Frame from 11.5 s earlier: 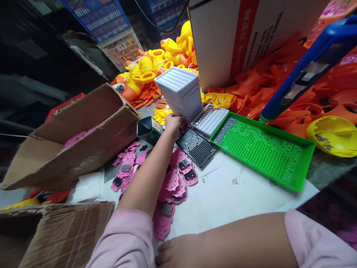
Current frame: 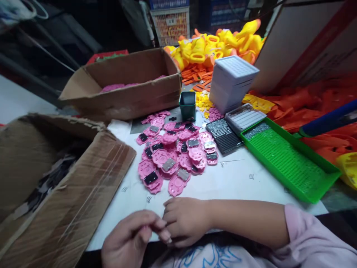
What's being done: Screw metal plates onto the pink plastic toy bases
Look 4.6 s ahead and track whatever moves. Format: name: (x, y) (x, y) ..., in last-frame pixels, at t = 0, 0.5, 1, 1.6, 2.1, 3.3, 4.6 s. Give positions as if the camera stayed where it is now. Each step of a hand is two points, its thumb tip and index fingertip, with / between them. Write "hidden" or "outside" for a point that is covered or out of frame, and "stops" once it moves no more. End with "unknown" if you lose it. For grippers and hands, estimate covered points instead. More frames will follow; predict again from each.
left hand: (154, 231)/(156, 220) (181, 148)/(183, 138) (182, 149)/(195, 154) (180, 156)/(192, 148) (182, 158)/(191, 149) (194, 167)/(197, 162) (180, 156)/(199, 178)
right hand: (169, 248)/(163, 239) (169, 246)/(170, 237) (182, 169)/(185, 158) (193, 163)/(191, 166) (196, 164)/(190, 166) (201, 147)/(200, 147) (201, 152)/(202, 150)

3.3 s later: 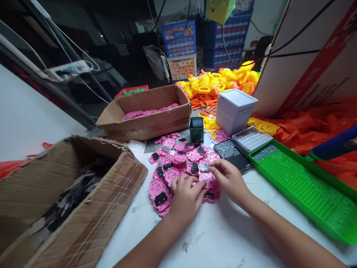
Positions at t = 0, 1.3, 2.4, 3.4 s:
pink toy base with black plate: hidden (204, 187) (201, 199) (206, 193)
left hand: (203, 189)/(207, 183) (191, 176)/(209, 201) (205, 189)/(210, 185) (209, 192)/(211, 186)
right hand: (211, 168)/(210, 168) (211, 172)/(212, 171) (207, 176)/(205, 177) (217, 171)/(213, 167)

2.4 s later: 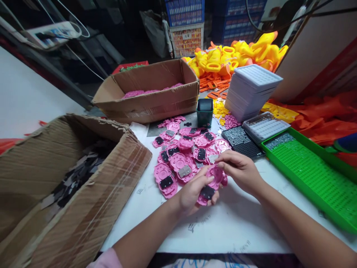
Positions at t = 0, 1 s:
pink toy base with black plate: (209, 186) (214, 180)
right hand: (217, 163)/(214, 164) (229, 158)/(224, 154)

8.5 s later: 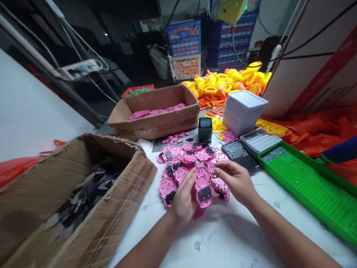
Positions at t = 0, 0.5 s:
right hand: (214, 171)/(214, 168) (214, 174)/(207, 172)

